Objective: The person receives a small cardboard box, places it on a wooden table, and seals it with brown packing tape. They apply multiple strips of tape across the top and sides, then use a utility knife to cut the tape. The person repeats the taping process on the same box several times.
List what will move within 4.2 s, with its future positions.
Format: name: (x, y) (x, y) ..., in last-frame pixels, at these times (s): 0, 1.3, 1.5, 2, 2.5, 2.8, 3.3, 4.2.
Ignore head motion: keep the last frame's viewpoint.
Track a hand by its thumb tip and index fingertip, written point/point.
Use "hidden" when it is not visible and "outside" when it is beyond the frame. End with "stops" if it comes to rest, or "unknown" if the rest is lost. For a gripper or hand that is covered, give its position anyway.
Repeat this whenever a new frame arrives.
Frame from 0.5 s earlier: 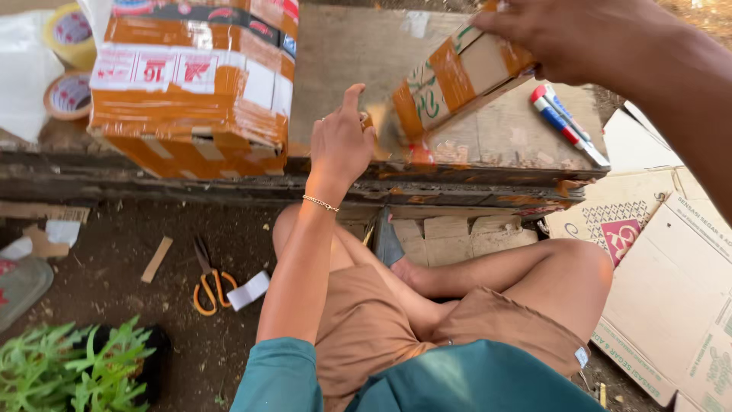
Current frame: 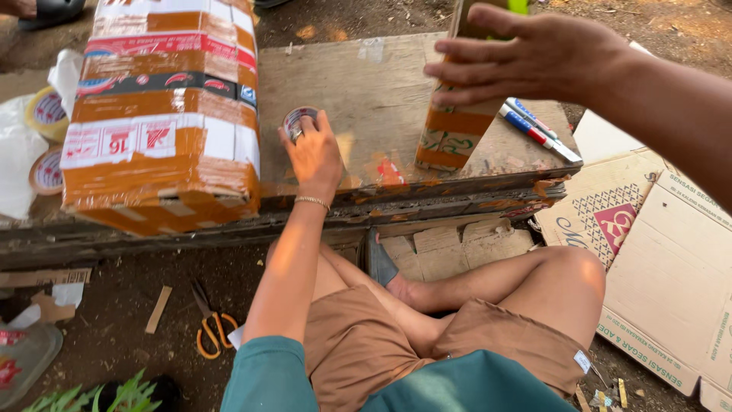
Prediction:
tall narrow taped cardboard box with plant inside: (463, 97) (482, 179) (483, 172) (476, 92) (436, 64) (421, 69) (421, 65) (418, 70)
left hand: (325, 142)/(320, 115) (456, 165)/(450, 112) (449, 144)/(423, 82) (479, 140)/(437, 38) (441, 103)/(409, 26) (426, 98)/(393, 30) (436, 85)/(390, 10) (422, 100)/(402, 34)
right hand: (541, 49)/(440, 97) (466, 220)/(511, 137) (466, 217)/(513, 129) (468, 130)/(492, 51) (428, 116)/(439, 64) (441, 76)/(448, 44) (445, 68)/(449, 57) (458, 83)/(463, 26)

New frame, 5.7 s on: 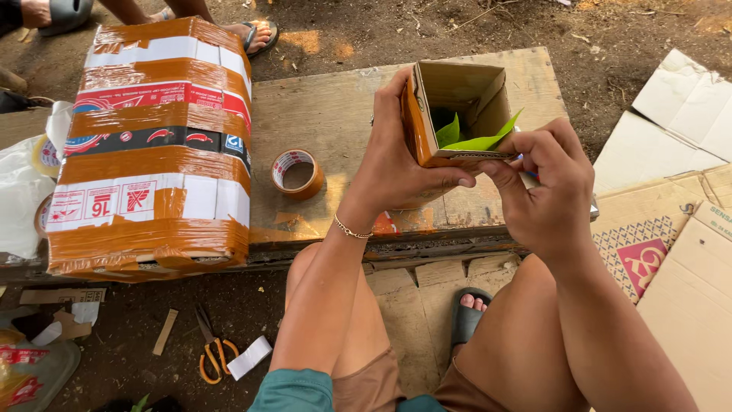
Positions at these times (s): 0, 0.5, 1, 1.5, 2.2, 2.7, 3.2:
tall narrow taped cardboard box with plant inside: (457, 120) (415, 154) (404, 134) (411, 116) (381, 119) (384, 131) (415, 128)
red and blue utility knife and marker bunch: (554, 187) (554, 187) (554, 187) (554, 187) (517, 143) (531, 149) (539, 128)
left hand: (474, 185)/(415, 70) (413, 177)/(378, 92) (417, 173)/(366, 98) (425, 150)/(370, 83) (434, 163)/(317, 94) (385, 151)/(340, 77) (441, 151)/(381, 98)
right hand: (486, 159)/(504, 149) (478, 137)/(497, 94) (444, 124)/(450, 92) (484, 115)/(450, 103) (514, 141)/(537, 144) (526, 168)/(549, 134) (521, 135)/(532, 125)

